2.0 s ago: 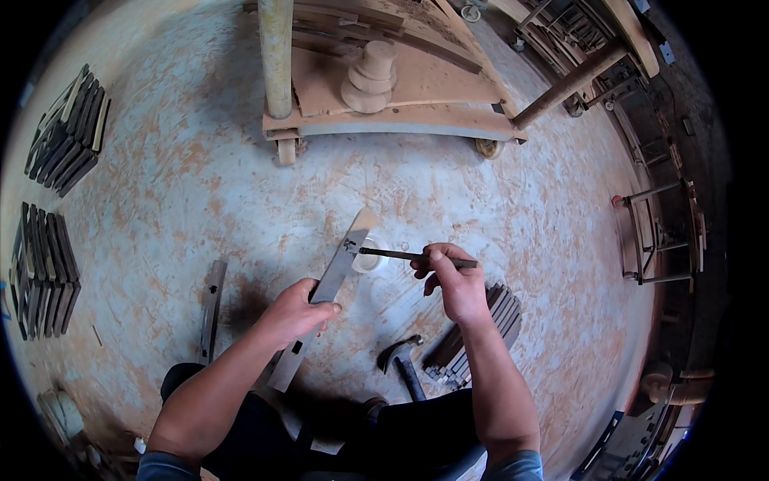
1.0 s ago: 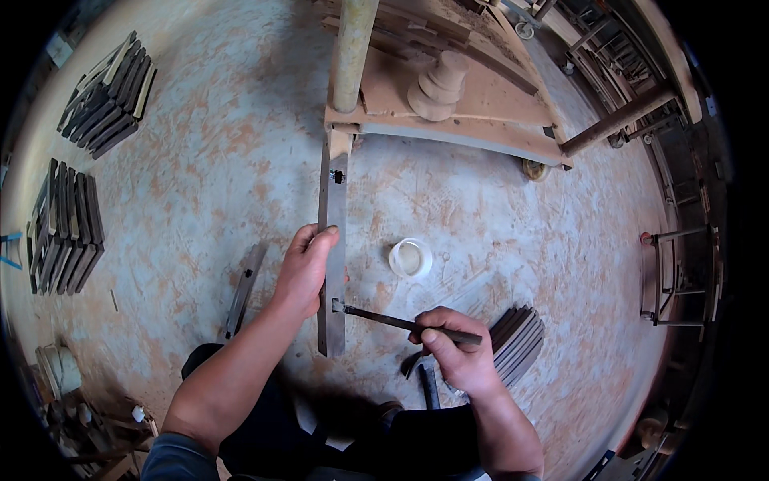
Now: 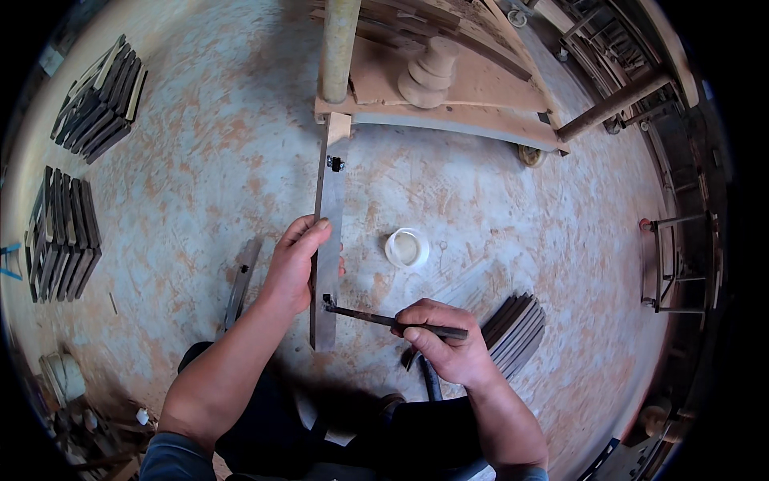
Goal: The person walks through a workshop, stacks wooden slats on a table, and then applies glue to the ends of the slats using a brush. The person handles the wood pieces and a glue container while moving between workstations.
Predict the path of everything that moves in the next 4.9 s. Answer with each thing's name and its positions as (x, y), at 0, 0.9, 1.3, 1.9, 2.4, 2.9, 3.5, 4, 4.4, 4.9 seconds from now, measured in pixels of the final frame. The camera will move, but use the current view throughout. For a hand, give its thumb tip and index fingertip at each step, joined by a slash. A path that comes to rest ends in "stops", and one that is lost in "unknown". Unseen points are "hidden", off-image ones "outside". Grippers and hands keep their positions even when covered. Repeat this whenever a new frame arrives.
wooden rail with two mortise holes: (327, 233) (323, 239) (325, 241) (306, 237) (270, 305) (269, 301) (294, 321) stops
thin dark glue brush: (396, 322) (398, 332) (406, 307) (454, 276) (452, 253) (434, 252) stops
wooden slat with tenon ends: hidden hidden hidden hidden hidden hidden (519, 334) (519, 334) (511, 336) (534, 324)
left hand: (324, 221)/(329, 221) (320, 224)/(325, 227) (318, 220)/(328, 229) (306, 224)/(312, 227) (277, 302)/(266, 296) (270, 315)/(262, 307) (291, 270)/(281, 243) (303, 260)/(302, 240) (312, 272)/(314, 249) (347, 301)/(353, 278)
right hand: (407, 332)/(400, 322) (412, 354)/(402, 341) (427, 304)/(412, 300) (479, 273)/(464, 273) (461, 247)/(454, 249) (438, 249)/(432, 249) (498, 239)/(486, 242) (495, 326)/(509, 328) (504, 326)/(508, 325) (517, 315)/(514, 316)

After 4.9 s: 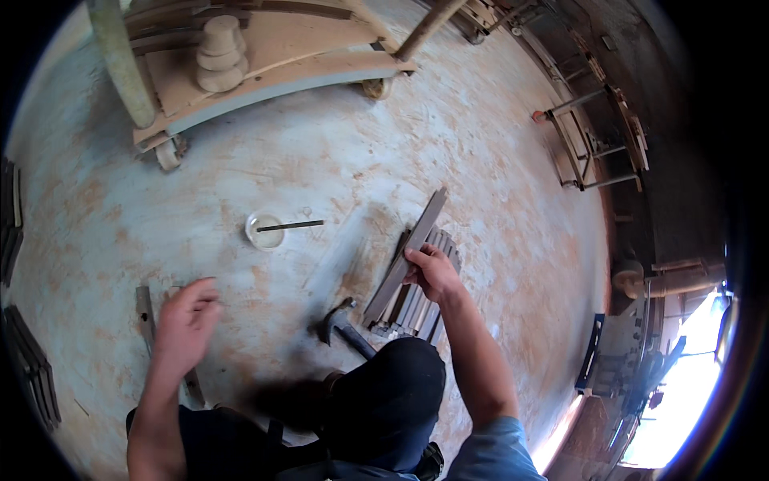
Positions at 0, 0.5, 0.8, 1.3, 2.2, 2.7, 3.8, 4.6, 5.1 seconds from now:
thin dark glue brush: (291, 225) (291, 225) (291, 224) (288, 215) (319, 192) (306, 209) (319, 208) (308, 216) (302, 226)
wooden slat with tenon ends: (406, 257) (166, 289) (145, 285) (161, 289) (177, 278) (178, 283) (171, 287) (168, 287) (164, 287)
left hand: (212, 310)/(209, 285) (201, 282)/(207, 287) (183, 282)/(191, 290) (196, 295)/(194, 298) (202, 281)/(199, 283) (202, 284)/(200, 284) (202, 294)/(186, 276) (194, 295)/(187, 274) (185, 287)/(181, 260)
right hand: (407, 250)/(406, 252) (288, 259)/(297, 274) (315, 218)/(312, 228) (300, 203)/(300, 207) (365, 182)/(349, 187) (339, 200)/(330, 202) (348, 203)/(336, 206) (330, 215)/(323, 214) (319, 222)/(314, 221)

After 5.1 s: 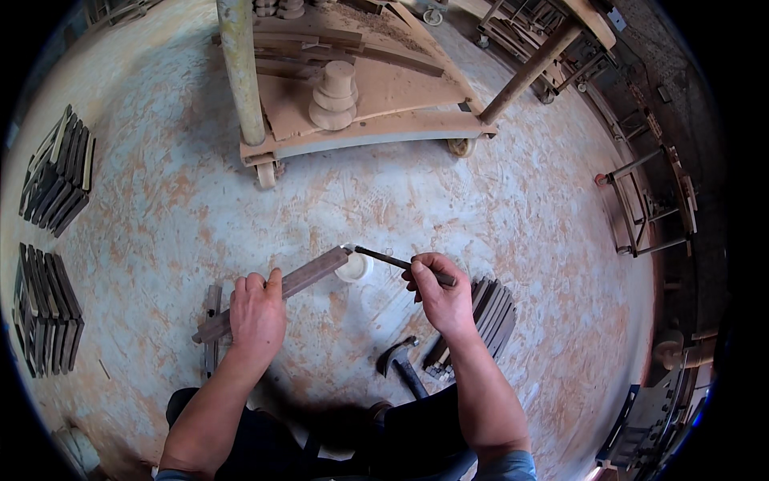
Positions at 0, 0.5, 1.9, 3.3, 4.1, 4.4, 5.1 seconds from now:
thin dark glue brush: (404, 266) (385, 283) (333, 331) (339, 313) (381, 265) (375, 268) (372, 267)
wooden slat with tenon ends: (274, 292) (203, 262) (212, 262) (212, 269) (192, 257) (190, 252) (192, 272)
left hand: (275, 297)/(276, 273) (186, 237)/(198, 236) (195, 237)/(206, 247) (179, 240)/(204, 238) (178, 236)/(189, 240) (187, 237)/(191, 239) (201, 262)/(197, 257)
right hand: (415, 265)/(409, 263) (439, 275)/(419, 280) (357, 343)/(350, 340) (372, 311)/(362, 317) (392, 257)/(387, 263) (393, 260)/(392, 263) (444, 319)/(441, 318)

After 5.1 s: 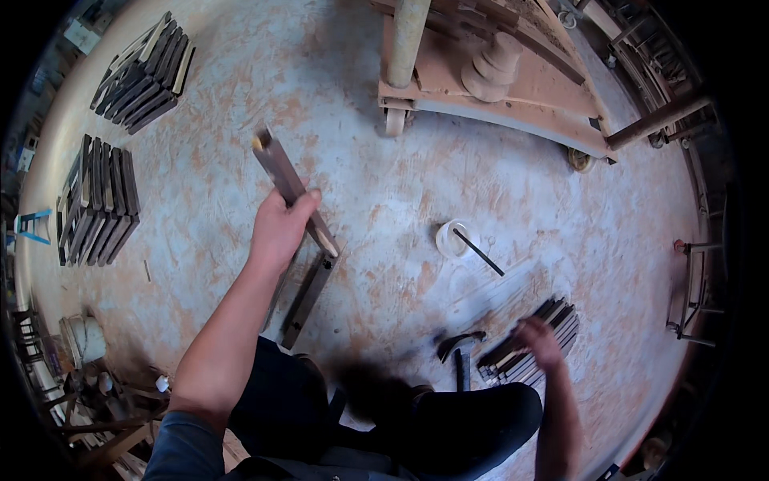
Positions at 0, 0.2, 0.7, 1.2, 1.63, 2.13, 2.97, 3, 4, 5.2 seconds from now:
wooden slat with tenon ends: (297, 198) (292, 226) (279, 237) (276, 245) (273, 251) (300, 265) (306, 266) stops
claw hammer: (461, 364) (461, 364) (462, 361) (463, 361) (462, 364) (537, 353) (333, 345) (334, 348) (352, 334) (552, 329)
left hand: (312, 191)/(306, 184) (306, 227)/(301, 216) (286, 234)/(287, 225) (286, 247)/(285, 232) (283, 255)/(281, 240) (317, 272)/(312, 257) (325, 270)/(318, 257) (324, 269)/(318, 256) (327, 271)/(321, 258) (319, 266)/(319, 254)
right hand: (522, 326)/(516, 324) (460, 381)/(472, 365) (452, 379)/(468, 370) (454, 376)/(467, 372) (451, 380)/(460, 381) (519, 358)/(523, 354) (354, 342)/(373, 314) (353, 344)/(373, 315) (352, 331)/(378, 311) (504, 329)/(525, 321)

